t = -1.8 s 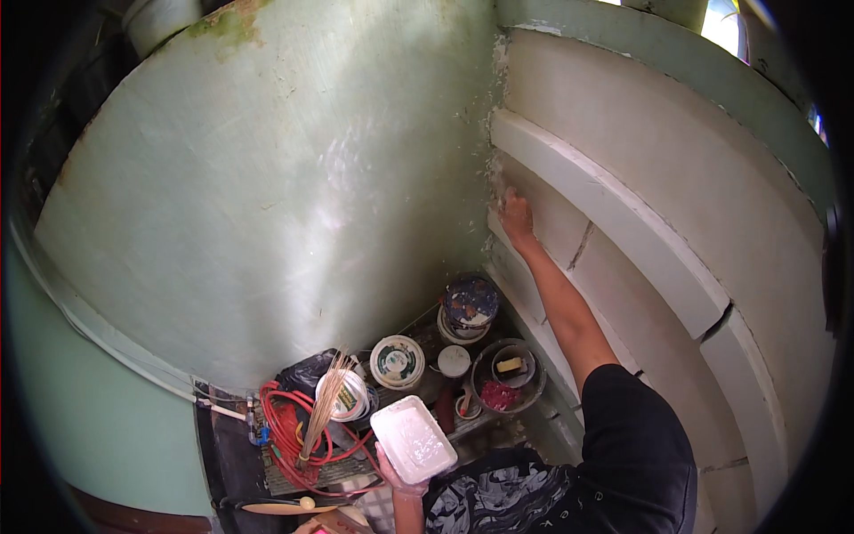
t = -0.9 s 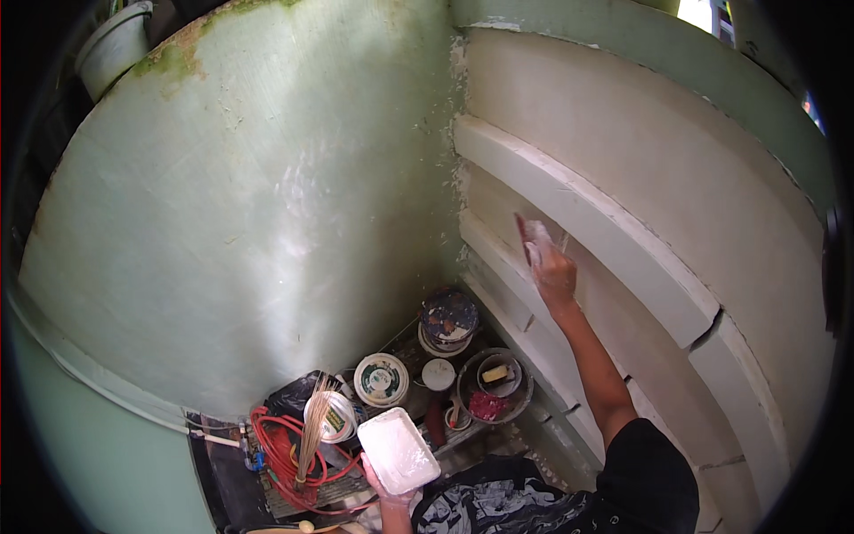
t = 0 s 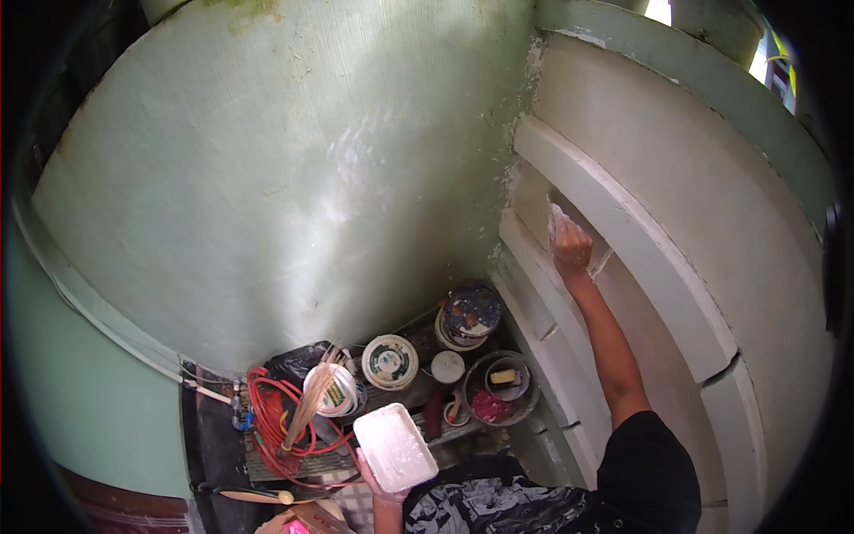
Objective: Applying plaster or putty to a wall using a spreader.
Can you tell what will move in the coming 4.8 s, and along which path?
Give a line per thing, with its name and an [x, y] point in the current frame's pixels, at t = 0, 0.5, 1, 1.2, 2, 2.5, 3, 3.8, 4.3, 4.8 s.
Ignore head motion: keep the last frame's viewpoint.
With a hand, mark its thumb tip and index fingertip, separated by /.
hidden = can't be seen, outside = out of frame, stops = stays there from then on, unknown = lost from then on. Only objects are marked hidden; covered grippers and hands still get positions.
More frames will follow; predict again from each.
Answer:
white rectangular putty tray: [395, 447] [397, 450] [389, 456] [383, 457] [351, 455] [353, 443] [365, 444] [418, 419] [422, 422] [414, 422]
red plastic putty spreader: [554, 214] [529, 198] [534, 207] [525, 200] [590, 253] [571, 255] [509, 264] [434, 416] [426, 429] [408, 435]
left hand: [353, 451]/[383, 427] [354, 454]/[380, 429] [351, 462]/[382, 433] [345, 462]/[375, 434] [313, 455]/[346, 432] [314, 435]/[352, 420] [327, 438]/[363, 419] [380, 416]/[409, 401] [383, 418]/[413, 406] [375, 421]/[406, 405]
right hand: [556, 225]/[555, 209] [532, 202]/[532, 192] [535, 213]/[534, 199] [532, 209]/[530, 193] [595, 269]/[601, 259] [574, 260]/[580, 248] [528, 265]/[538, 259] [457, 418]/[443, 411] [463, 432]/[443, 430] [449, 453]/[427, 443]

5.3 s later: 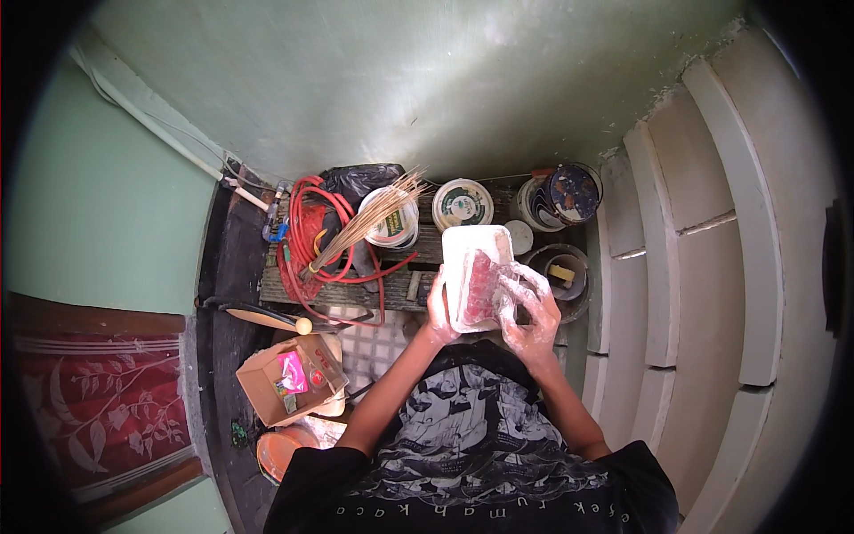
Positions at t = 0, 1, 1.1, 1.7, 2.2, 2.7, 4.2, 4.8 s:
white rectangular putty tray: [478, 278] [479, 280] [478, 282] [473, 280] [465, 285] [463, 294] [534, 336] [568, 359]
red plastic putty spreader: [486, 287] [492, 276] [489, 274] [471, 277] [477, 278] [460, 290] [550, 352] [578, 365]
left hand: [440, 267]/[478, 256] [440, 269]/[473, 261] [442, 272]/[473, 263] [437, 269]/[472, 260] [429, 273]/[465, 265] [432, 279]/[464, 274] [511, 304]/[539, 313] [557, 326]/[575, 339]
right hand: [505, 305]/[505, 281] [504, 287]/[512, 264] [501, 292]/[511, 265] [482, 284]/[483, 269] [492, 287]/[496, 267] [470, 303]/[478, 283] [539, 377]/[562, 359] [582, 380]/[591, 370]

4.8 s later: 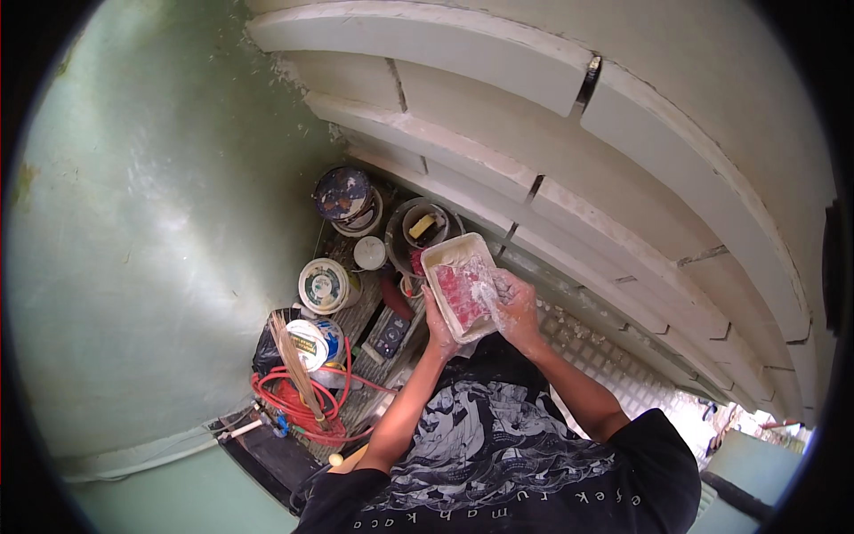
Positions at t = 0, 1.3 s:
white rectangular putty tray: [464, 287] [559, 317]
red plastic putty spreader: [463, 288] [570, 322]
left hand: [420, 286]/[452, 268] [544, 283]/[566, 295]
right hand: [480, 293]/[480, 275] [575, 335]/[587, 324]

